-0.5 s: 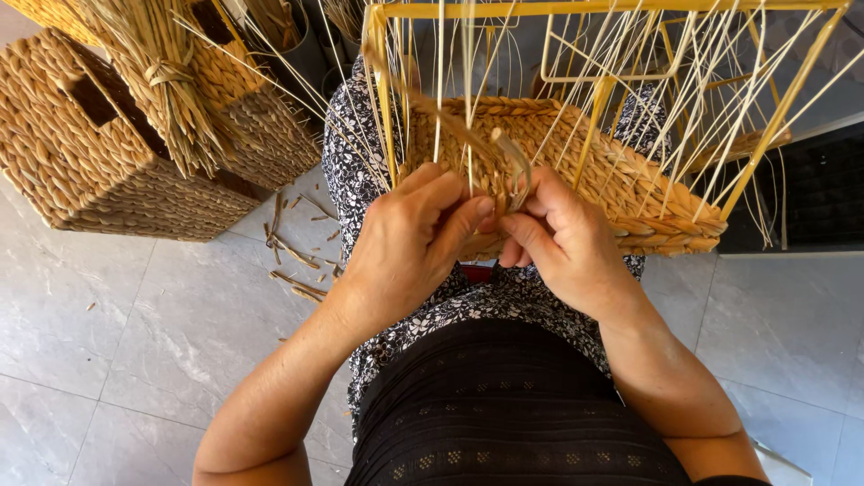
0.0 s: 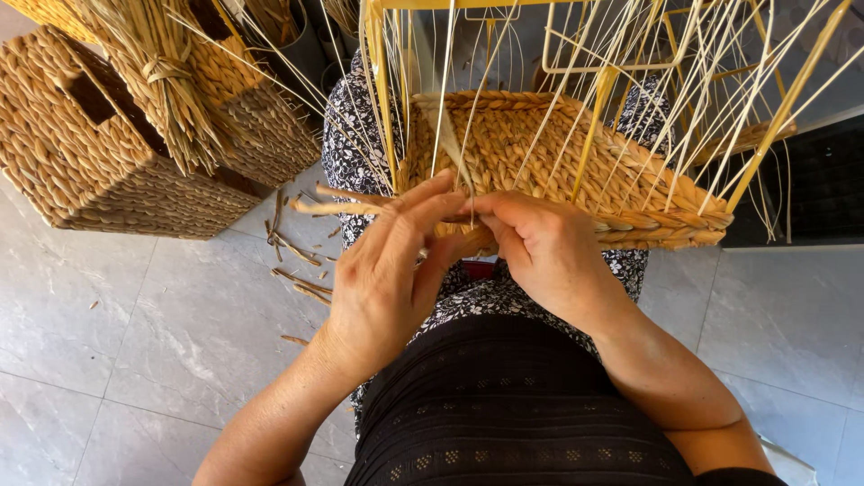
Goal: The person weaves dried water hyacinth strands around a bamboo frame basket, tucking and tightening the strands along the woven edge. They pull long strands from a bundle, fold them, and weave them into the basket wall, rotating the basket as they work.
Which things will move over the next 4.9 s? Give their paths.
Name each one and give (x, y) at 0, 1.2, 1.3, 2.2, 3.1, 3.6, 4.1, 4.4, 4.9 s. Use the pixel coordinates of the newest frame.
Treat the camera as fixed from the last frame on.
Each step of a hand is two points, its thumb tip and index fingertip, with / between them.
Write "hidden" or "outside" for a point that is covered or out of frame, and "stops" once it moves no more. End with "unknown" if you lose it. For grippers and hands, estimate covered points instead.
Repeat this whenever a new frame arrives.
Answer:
long pale water hyacinth strand: (448, 138) (259, 280) (224, 274) (346, 166) (391, 235) (322, 250) (303, 270) (291, 283) (357, 276)
short brown water hyacinth strand: (348, 203) hidden hidden (424, 249) (392, 267) (301, 286) (422, 228) (387, 169) (335, 212)
left hand: (463, 244)/(457, 206) (433, 248)/(432, 232) (436, 244)/(425, 229) (415, 168)/(438, 180) (362, 238)/(348, 223) (423, 256)/(417, 248) (416, 284)/(406, 262) (423, 220)/(430, 192) (425, 248)/(434, 245)
right hand: (484, 218)/(476, 208) (473, 251)/(473, 223) (456, 262)/(456, 220) (481, 215)/(477, 205) (454, 216)/(455, 205) (478, 204)/(483, 197) (437, 236)/(434, 218) (453, 219)/(453, 201) (444, 224)/(437, 211)

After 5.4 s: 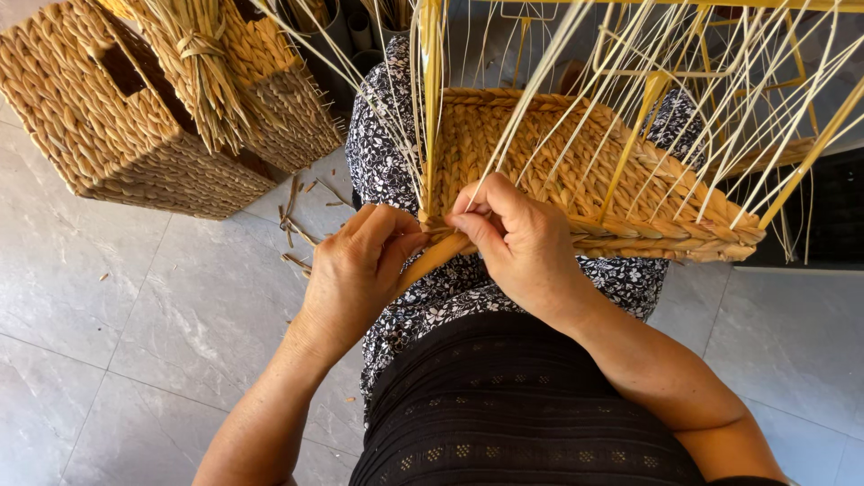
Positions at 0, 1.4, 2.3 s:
woven basket with yellow frame: (591, 157) (599, 133) (579, 137)
long pale water hyacinth strand: (429, 259) (388, 263) (410, 256)
left hand: (420, 234)/(408, 228) (502, 248)/(516, 214) (574, 255)/(603, 224)
right hand: (452, 219)/(462, 215) (493, 165)/(509, 179) (579, 173)/(592, 183)

